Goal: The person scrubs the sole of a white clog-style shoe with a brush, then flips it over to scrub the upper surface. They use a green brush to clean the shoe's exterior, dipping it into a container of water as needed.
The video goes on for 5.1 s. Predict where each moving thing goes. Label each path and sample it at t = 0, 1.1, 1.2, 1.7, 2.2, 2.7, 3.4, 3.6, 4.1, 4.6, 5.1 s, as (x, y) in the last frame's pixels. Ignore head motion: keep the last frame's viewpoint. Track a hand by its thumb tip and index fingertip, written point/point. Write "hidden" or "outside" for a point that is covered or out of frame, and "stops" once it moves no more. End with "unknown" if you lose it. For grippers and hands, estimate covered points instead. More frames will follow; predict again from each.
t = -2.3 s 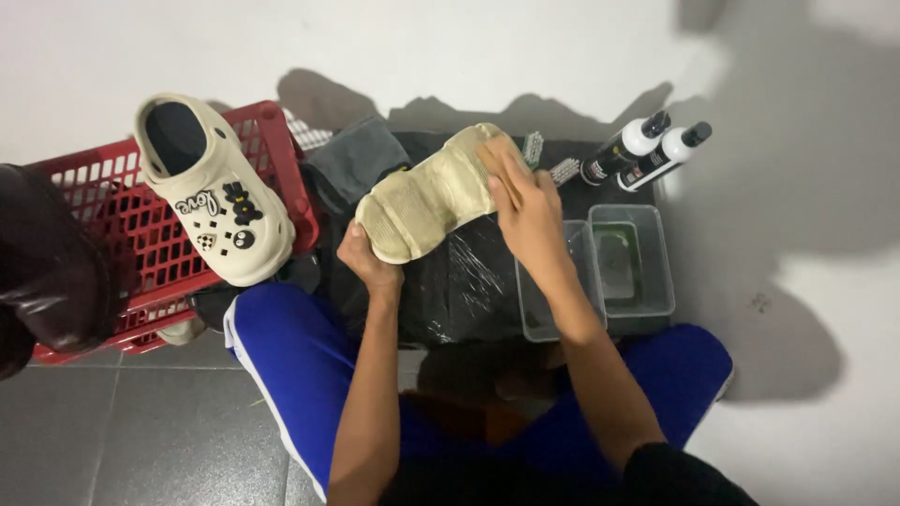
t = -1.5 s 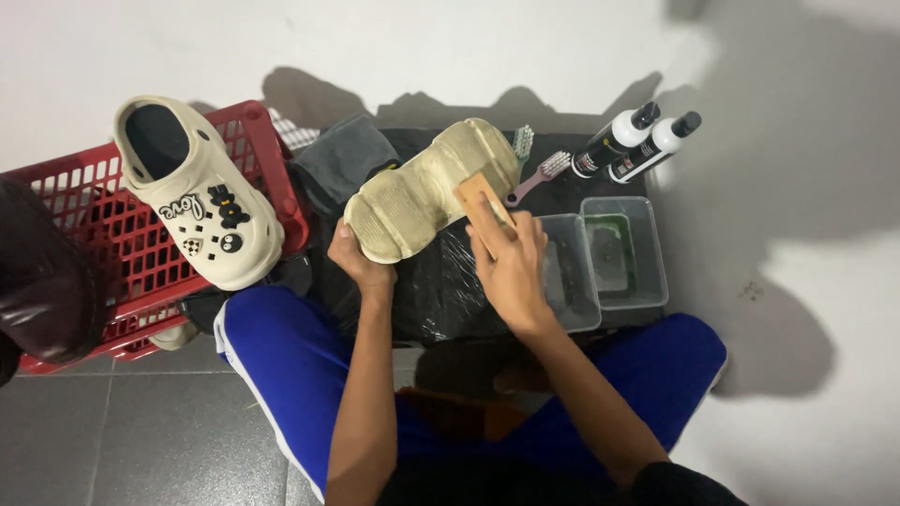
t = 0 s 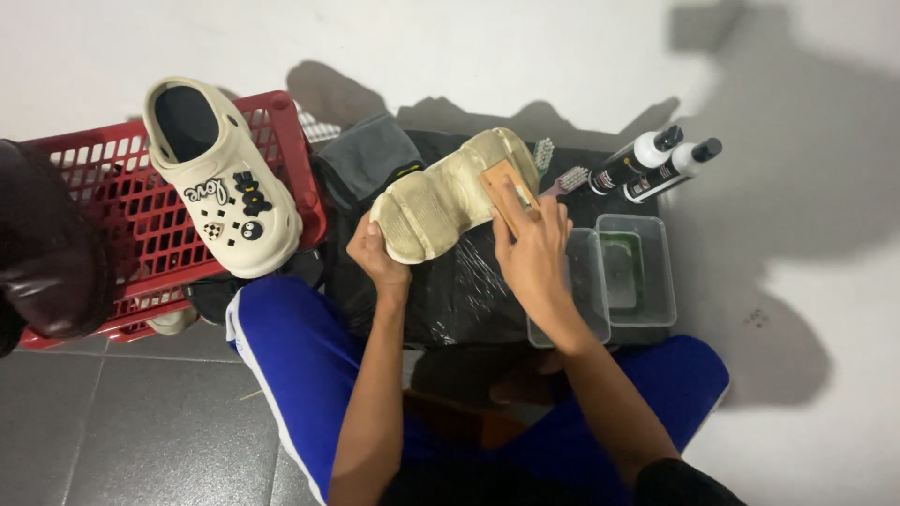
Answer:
wooden scrub brush: (510, 193) (505, 182) (501, 170) (502, 177) (491, 203) (468, 213) (553, 184) (542, 195) (549, 203) (557, 204) (530, 226)
left hand: (372, 221)/(391, 206) (366, 223)/(382, 204) (366, 224)/(384, 204) (384, 224)/(389, 201) (370, 225)/(376, 197) (369, 228)/(377, 195) (364, 227)/(375, 200) stops
right hand: (491, 212)/(498, 183) (490, 200)/(505, 170) (482, 185)/(498, 156) (480, 193)/(492, 162) (478, 221)/(477, 192) (450, 232)/(453, 200) (535, 195)/(552, 167) (521, 208)/(536, 179) (527, 219)/(543, 191) (541, 215)/(559, 188) (512, 251)/(524, 222)

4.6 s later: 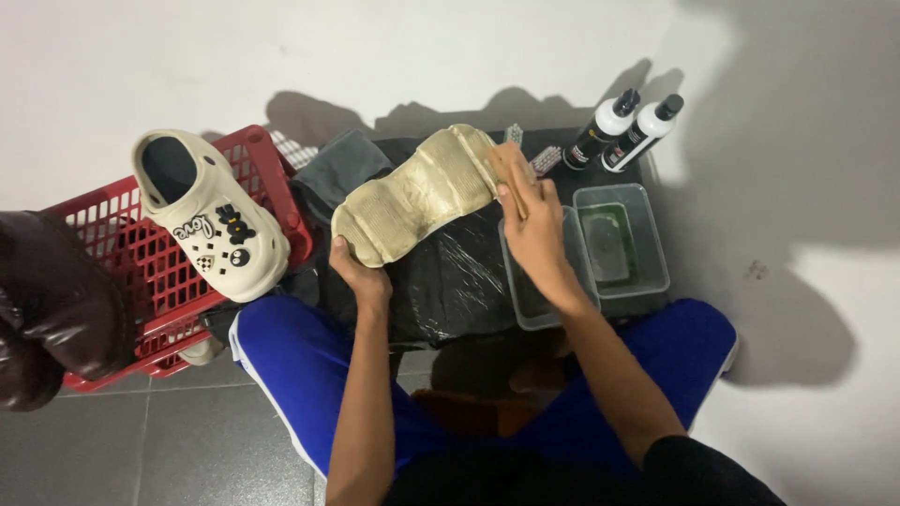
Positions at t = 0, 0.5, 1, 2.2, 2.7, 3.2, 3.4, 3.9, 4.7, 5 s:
wooden scrub brush: (512, 177) (489, 205) (507, 200) (500, 208) (484, 223) (514, 187) (490, 191) (517, 169) (506, 169) (511, 161)
right hand: (500, 192)/(510, 161) (476, 232)/(481, 201) (491, 222)/(497, 192) (482, 231)/(490, 205) (465, 245)/(473, 214) (502, 201)/(513, 169) (475, 215)/(481, 184) (501, 183)/(514, 150) (490, 176)/(495, 146) (501, 171)/(502, 140)

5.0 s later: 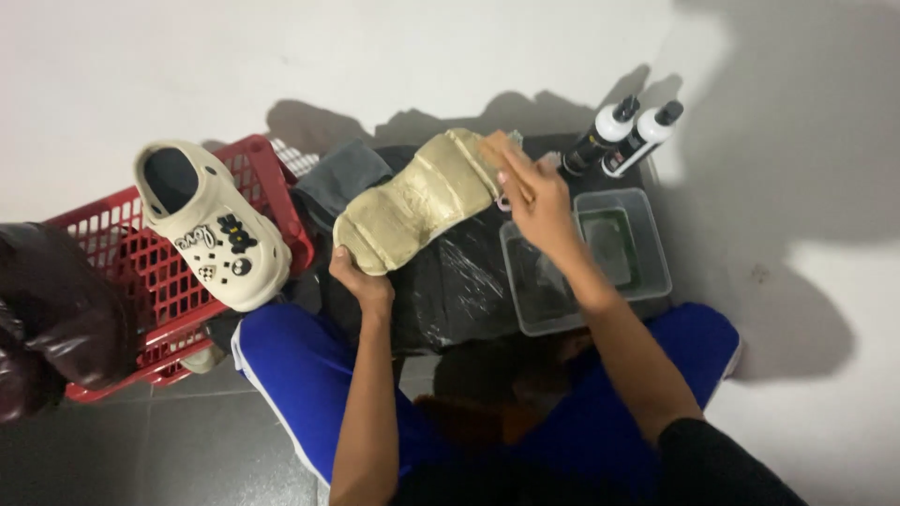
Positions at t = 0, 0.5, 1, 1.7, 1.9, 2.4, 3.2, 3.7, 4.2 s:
wooden scrub brush: (509, 166) (496, 148) (499, 146) (477, 159) (497, 147) (495, 157) (491, 171) (519, 160) (507, 162)
right hand: (499, 175)/(500, 146) (482, 162)/(486, 133) (491, 153)/(491, 124) (464, 172)/(462, 142) (487, 160)/(487, 133) (492, 174)/(490, 143) (467, 189)/(469, 156) (515, 165)/(518, 141) (500, 166)/(505, 141)

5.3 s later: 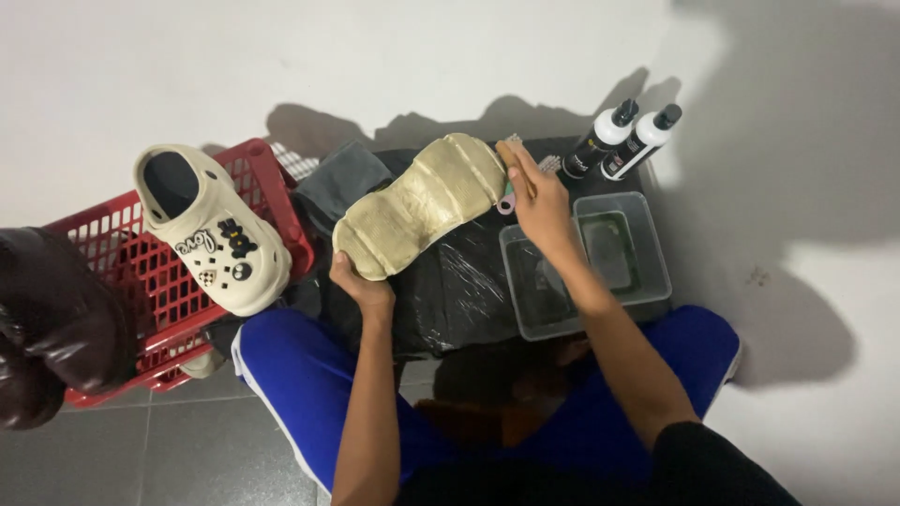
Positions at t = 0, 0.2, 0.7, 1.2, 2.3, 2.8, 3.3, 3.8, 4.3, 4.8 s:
wooden scrub brush: (516, 171) (517, 168) (501, 170) (508, 164) (502, 170) (511, 164) (506, 169) (508, 156) (507, 155) (513, 165)

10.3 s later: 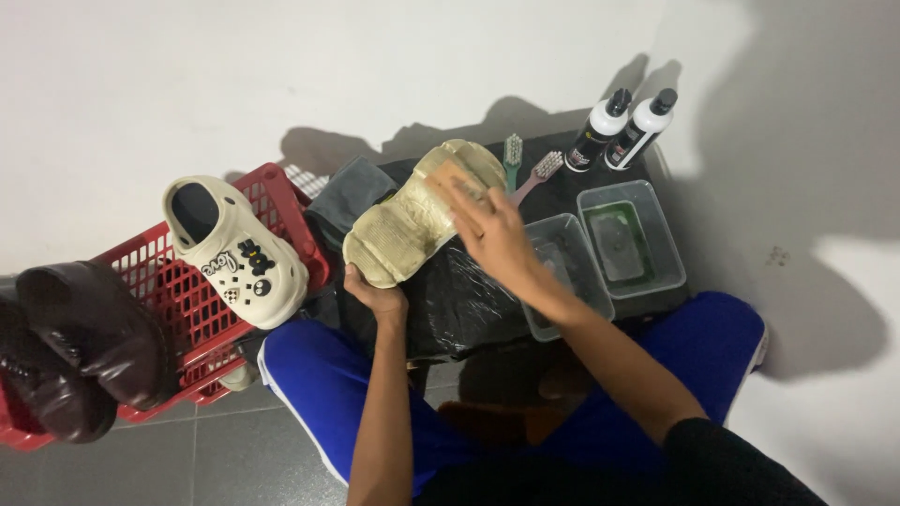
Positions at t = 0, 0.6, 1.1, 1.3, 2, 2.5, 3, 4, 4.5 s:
wooden scrub brush: (460, 190) (487, 171) (461, 191) (481, 170) (475, 158) (436, 201) (455, 198) (440, 222) (450, 209)
right hand: (452, 214)/(445, 185) (471, 193)/(471, 167) (449, 215)/(445, 183) (466, 189)/(467, 161) (459, 174)/(458, 153) (435, 222)/(422, 205) (448, 218)/(437, 197) (430, 245)/(422, 223) (437, 231)/(433, 210)

